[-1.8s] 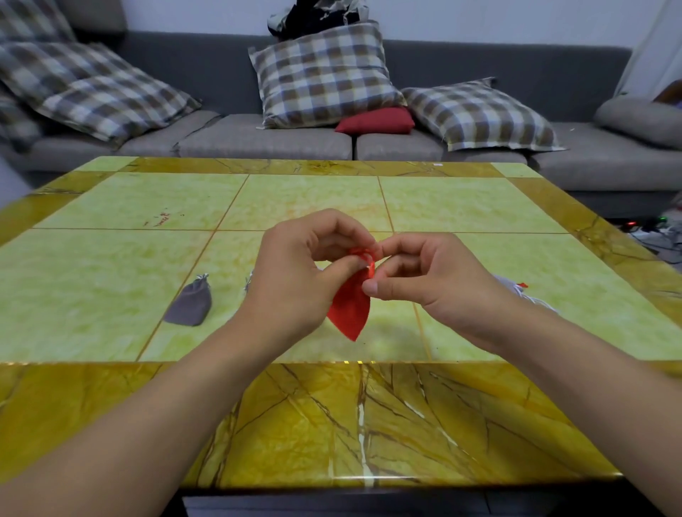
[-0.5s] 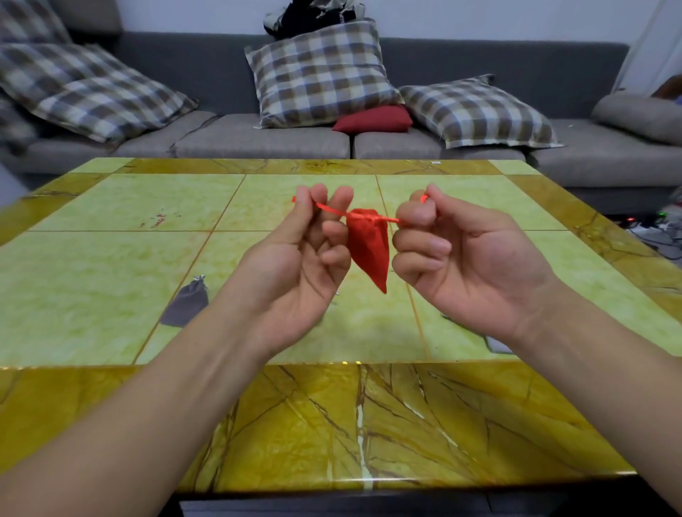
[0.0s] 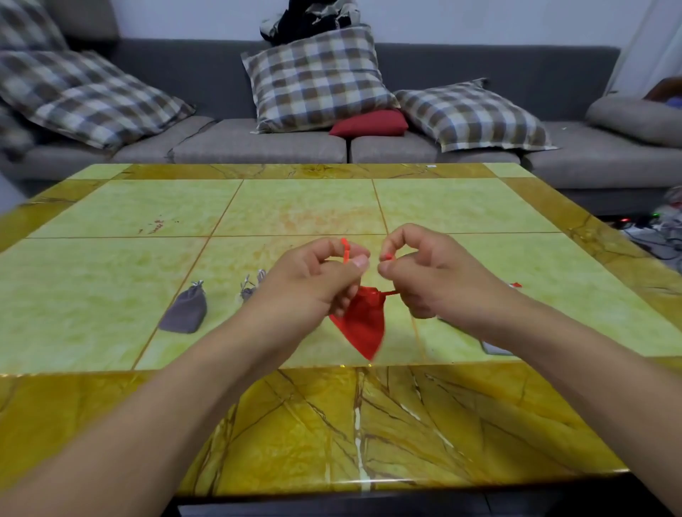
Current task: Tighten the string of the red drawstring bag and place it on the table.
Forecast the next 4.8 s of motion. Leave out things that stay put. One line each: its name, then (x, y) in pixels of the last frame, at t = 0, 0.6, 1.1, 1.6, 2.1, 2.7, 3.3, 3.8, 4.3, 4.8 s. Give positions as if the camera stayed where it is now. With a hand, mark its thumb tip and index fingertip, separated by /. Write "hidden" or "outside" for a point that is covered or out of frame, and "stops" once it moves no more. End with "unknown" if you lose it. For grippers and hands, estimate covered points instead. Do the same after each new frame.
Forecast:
red drawstring bag: (362, 320) (394, 321) (349, 331) (354, 313) (355, 319) (354, 312) (345, 322) (379, 343) (385, 331) (363, 302)
left hand: (364, 257)/(371, 260) (370, 302)/(365, 303) (372, 268)/(377, 295) (367, 252)/(378, 261) (375, 262)/(378, 273) (374, 263)/(375, 263) (364, 264)/(369, 260) (378, 288)/(384, 242) (375, 272)/(381, 247) (363, 248)/(375, 246)
right hand: (379, 265)/(389, 270) (375, 281)/(407, 305) (372, 284)/(386, 308) (384, 261)/(383, 284) (375, 263)/(367, 260) (381, 251)/(381, 265) (382, 270)/(378, 269) (381, 276)/(375, 264) (378, 274)/(378, 276) (375, 265)/(362, 270)

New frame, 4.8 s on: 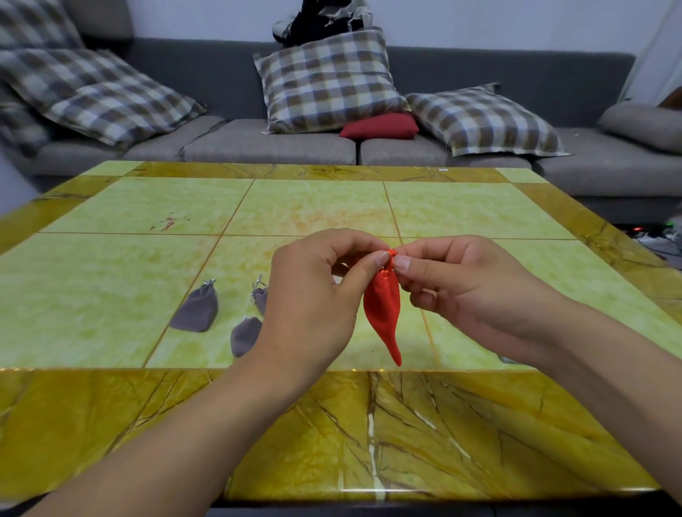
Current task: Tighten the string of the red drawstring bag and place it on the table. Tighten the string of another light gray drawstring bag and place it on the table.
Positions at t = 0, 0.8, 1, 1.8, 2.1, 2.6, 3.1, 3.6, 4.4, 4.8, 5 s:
red drawstring bag: (383, 306) (378, 312) (389, 315) (401, 321) (420, 324) (412, 299) (413, 294) (391, 303) (384, 307) (309, 294) hidden
light gray drawstring bag: (470, 324) (470, 324) (470, 324) (470, 324) (470, 324) (470, 324) (470, 324) (470, 324) (470, 324) (492, 312) (489, 303)
left hand: (383, 251)/(396, 249) (382, 259)/(382, 249) (388, 262)/(390, 253) (388, 271)/(400, 260) (394, 269)/(398, 260) (384, 255)/(381, 255) (381, 253)/(383, 256) (374, 253)/(372, 257) (374, 299)/(352, 250) (316, 261)/(286, 235) (368, 285)/(353, 262)
right hand: (395, 269)/(381, 273) (386, 252)/(378, 280) (391, 259)/(382, 270) (393, 270)/(392, 278) (395, 265)/(390, 272) (408, 248)/(414, 260) (405, 241)/(405, 250) (404, 248)/(410, 255) (391, 263)/(380, 275) (474, 317)/(487, 288) (474, 319)/(500, 264)

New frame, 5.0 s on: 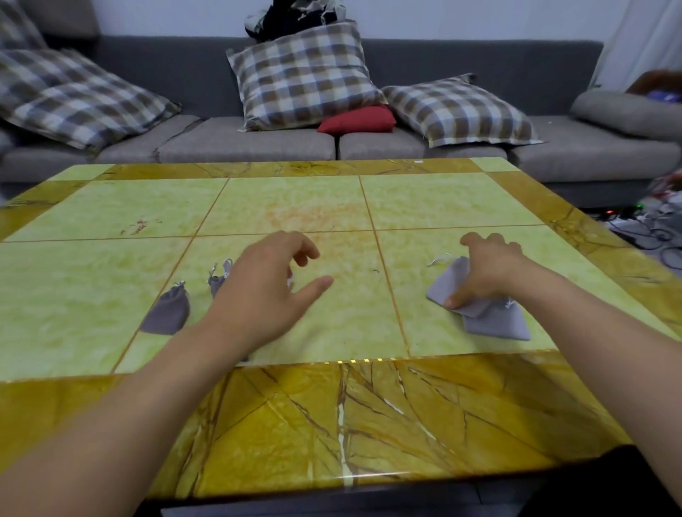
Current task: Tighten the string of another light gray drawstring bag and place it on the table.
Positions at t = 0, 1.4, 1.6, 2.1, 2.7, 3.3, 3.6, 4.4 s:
light gray drawstring bag: (456, 290) (341, 283) (336, 276) (317, 272) (327, 226) (320, 305) (327, 311) (375, 340)
left hand: (334, 279)/(319, 256) (330, 248)/(341, 240) (314, 227)/(333, 254) (297, 213)/(301, 259) (243, 182)/(253, 225) (298, 195)/(320, 201) (332, 244)/(323, 207) (377, 271)/(386, 290)
right hand: (444, 306)/(468, 252) (382, 251)/(382, 270) (390, 228)/(392, 250) (392, 224)/(397, 250) (407, 184)/(432, 218) (397, 192)/(393, 222) (372, 229)/(369, 198) (351, 244)/(345, 246)

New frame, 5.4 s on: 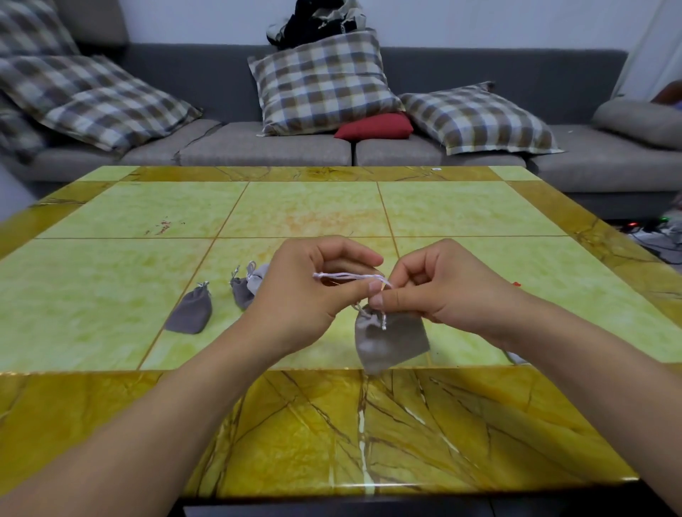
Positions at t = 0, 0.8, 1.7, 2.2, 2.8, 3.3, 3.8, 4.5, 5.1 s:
light gray drawstring bag: (390, 339) (363, 318) (354, 303) (363, 332) (375, 324) (365, 334) (386, 342) (359, 321) (367, 339)
left hand: (377, 281)/(376, 263) (364, 247)/(373, 232) (327, 240)/(340, 262) (360, 290)/(352, 318) (363, 293)/(353, 321) (357, 257)/(369, 284) (373, 285)/(381, 292) (363, 264)/(363, 257) (369, 278)/(378, 253)
right hand: (372, 303)/(387, 309) (392, 231)/(378, 244) (376, 300)/(391, 302) (367, 301)/(378, 314) (375, 288)/(386, 304) (372, 279)/(384, 301) (374, 279)/(371, 280) (387, 286)/(387, 291) (377, 280)/(382, 274)

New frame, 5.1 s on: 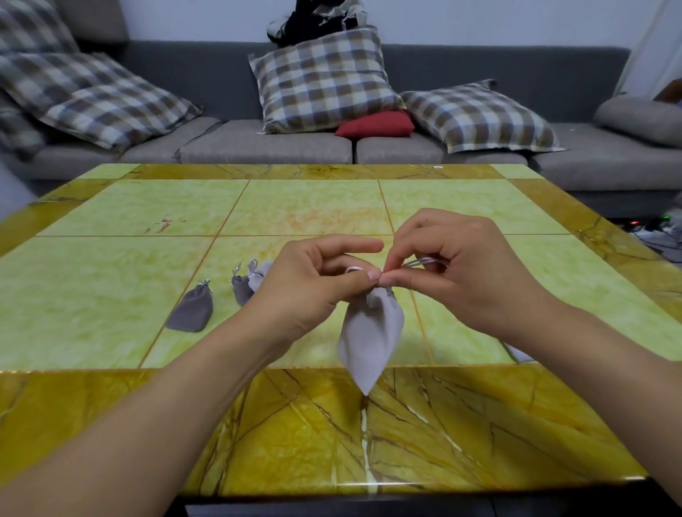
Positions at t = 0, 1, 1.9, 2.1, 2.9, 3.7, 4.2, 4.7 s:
light gray drawstring bag: (370, 337) (391, 363) (365, 318) (361, 317) (365, 314) (377, 326) (378, 323) (374, 284)
left hand: (372, 276)/(381, 251) (399, 308)/(398, 265) (374, 260)/(379, 253) (373, 253)/(374, 248) (369, 258)/(382, 246) (364, 288)/(378, 278) (382, 267)/(381, 266) (352, 240)/(356, 245)
right hand: (380, 278)/(385, 271) (392, 275)/(388, 266) (383, 266)/(375, 271) (376, 271)/(368, 272) (381, 261)/(380, 276) (385, 261)/(389, 286) (388, 259)/(389, 276) (402, 237)/(399, 262)

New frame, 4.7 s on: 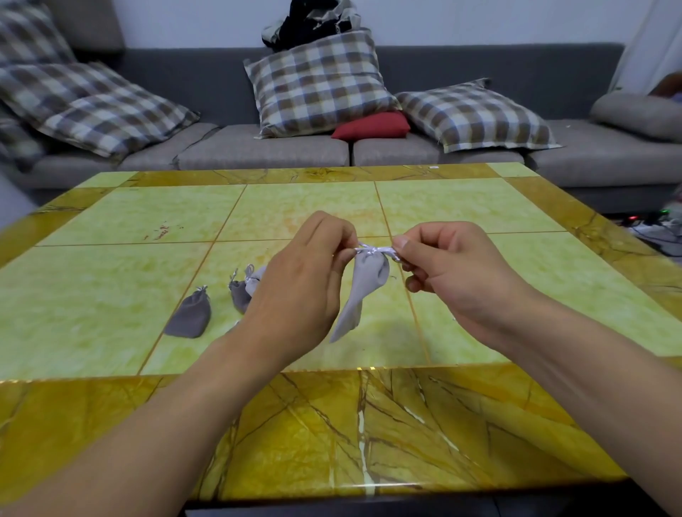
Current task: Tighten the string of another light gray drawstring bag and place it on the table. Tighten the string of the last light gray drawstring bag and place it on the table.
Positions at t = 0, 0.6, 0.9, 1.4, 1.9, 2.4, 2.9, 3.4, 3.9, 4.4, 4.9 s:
light gray drawstring bag: (362, 288) (306, 243) stops
light gray drawstring bag: hidden (518, 328) (468, 301) (353, 315) (368, 303) (385, 292) (341, 274) (366, 327) (387, 342) (397, 325) (364, 323)
left hand: (344, 243)/(349, 248) (264, 258)/(267, 237) (358, 251)/(338, 247) (356, 256)/(358, 269) (370, 258)/(349, 241) (339, 248)/(386, 267) (238, 226)/(266, 250) (337, 235)/(367, 259) (386, 275)/(413, 313) (373, 256)/(394, 291) (372, 267)/(381, 270)
right hand: (394, 239)/(392, 264) (495, 319)/(499, 297) (478, 285)/(494, 280) (395, 275)/(398, 289) (407, 223)/(423, 254) (406, 219)/(416, 250) (415, 213)/(442, 229) (397, 241)/(386, 246) (369, 270)/(359, 266) (382, 257)/(377, 264) (365, 294)/(387, 296)

